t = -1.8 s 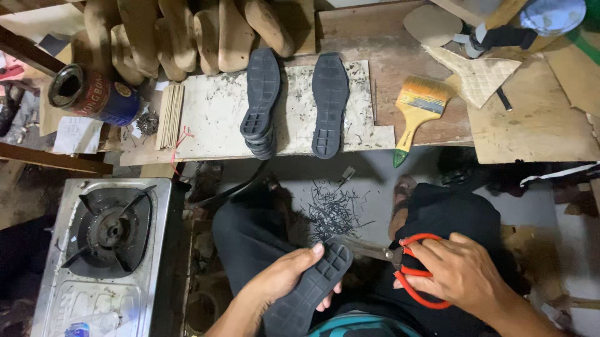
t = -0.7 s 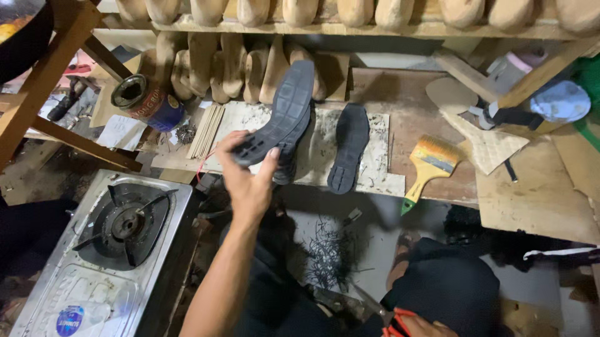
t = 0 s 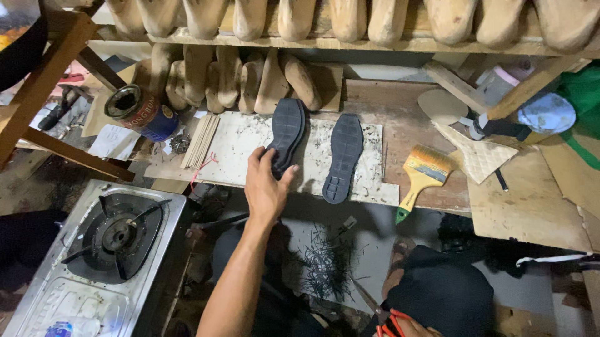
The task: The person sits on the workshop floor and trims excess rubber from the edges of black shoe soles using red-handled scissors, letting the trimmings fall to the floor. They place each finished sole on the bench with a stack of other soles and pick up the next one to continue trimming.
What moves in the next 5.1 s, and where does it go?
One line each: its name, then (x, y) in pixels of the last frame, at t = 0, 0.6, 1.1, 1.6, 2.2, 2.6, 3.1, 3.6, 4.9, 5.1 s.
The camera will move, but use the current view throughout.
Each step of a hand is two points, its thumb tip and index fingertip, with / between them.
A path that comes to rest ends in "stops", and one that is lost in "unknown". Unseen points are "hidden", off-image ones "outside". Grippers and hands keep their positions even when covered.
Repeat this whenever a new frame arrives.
black rubber shoe sole: (343, 157) (343, 157) (346, 152) (335, 242) (310, 239) (307, 248) (309, 253) (312, 257) (328, 277) (327, 276)
red-handled scissors: (382, 314) (380, 313) (382, 311) (384, 305) (368, 319) (369, 333) (367, 333) (375, 330) outside outside
left hand: (293, 167)/(271, 150) (290, 170)/(272, 150) (350, 194)/(333, 171) (340, 249)/(348, 231) (321, 262)/(318, 238) (318, 272)/(315, 247) (319, 275)/(318, 250) (300, 263)/(312, 251) (332, 288)/(335, 271) (333, 287)/(334, 272)
right hand: (366, 324)/(379, 294) (373, 318)/(388, 296) (372, 316)/(388, 293) (365, 316)/(373, 307) outside/(375, 311) outside/(372, 334) outside outside outside outside

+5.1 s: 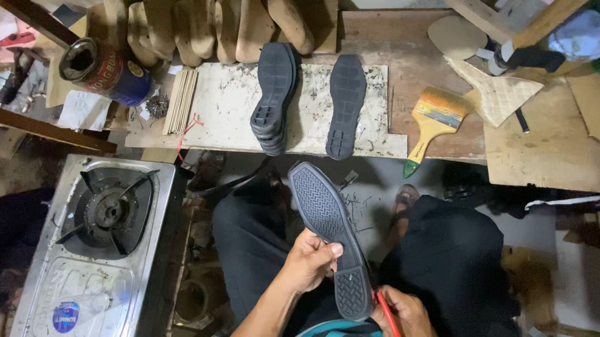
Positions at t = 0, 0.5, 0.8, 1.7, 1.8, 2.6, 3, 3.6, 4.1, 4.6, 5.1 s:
black rubber shoe sole: (333, 238) (330, 231) (347, 245) (329, 239) (326, 238) (331, 251) (336, 262) (319, 251) (312, 258) (314, 265) (346, 293)
red-handled scissors: (376, 292) (371, 293) (382, 274) (377, 272) (376, 268) (369, 273) (368, 270) (380, 272) (381, 283) (384, 288) (379, 264)
left hand: (340, 248)/(340, 232) (334, 239)/(334, 219) (351, 258)/(354, 238) (321, 231)/(318, 203) (319, 235)/(316, 205) (328, 255)/(327, 222) (332, 265)/(334, 230) (312, 244)/(321, 230) (305, 253)/(317, 238) (306, 261)/(319, 250) (343, 291)/(357, 277)
right hand: (365, 300)/(367, 297) (370, 298)/(364, 293) (376, 281)/(369, 274) (369, 303)/(377, 294) (368, 293)/(376, 280) (359, 298)/(375, 261) (361, 297)/(371, 264) (375, 302)/(388, 285) (378, 320)/(387, 293) (379, 324)/(391, 298) (369, 294)/(375, 288)

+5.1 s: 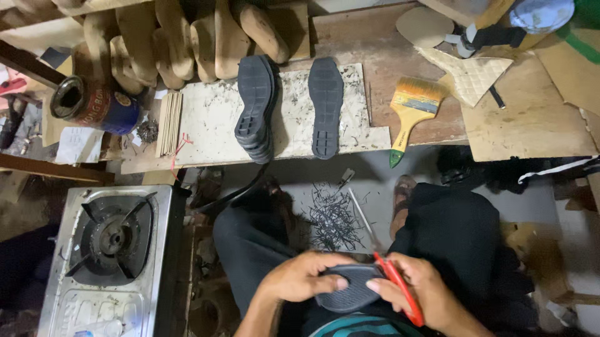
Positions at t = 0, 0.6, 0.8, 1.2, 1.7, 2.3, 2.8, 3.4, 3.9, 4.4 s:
black rubber shoe sole: (349, 287) (332, 239) (286, 216) (295, 221) (294, 227) (298, 231) (302, 236) (292, 231) (301, 228) (295, 227)
red-handled scissors: (379, 256) (378, 247) (381, 266) (374, 275) (370, 270) (368, 270) (371, 275) (369, 276) (380, 261) hidden
left hand: (345, 286)/(358, 270) (330, 249)/(332, 226) (297, 226)/(291, 205) (303, 231)/(295, 209) (304, 241)/(294, 216) (310, 249)/(302, 220) (295, 238)/(301, 220) (303, 241)/(295, 216) (307, 240)/(302, 214) (300, 232)/(292, 210)
right hand: (372, 286)/(378, 279) (366, 271)/(367, 261) (385, 298)/(381, 287) (376, 304)/(373, 288) (363, 298)/(374, 273) (366, 300)/(376, 278) (368, 305)/(383, 296) (364, 303)/(369, 269) (367, 282)/(371, 255) unknown

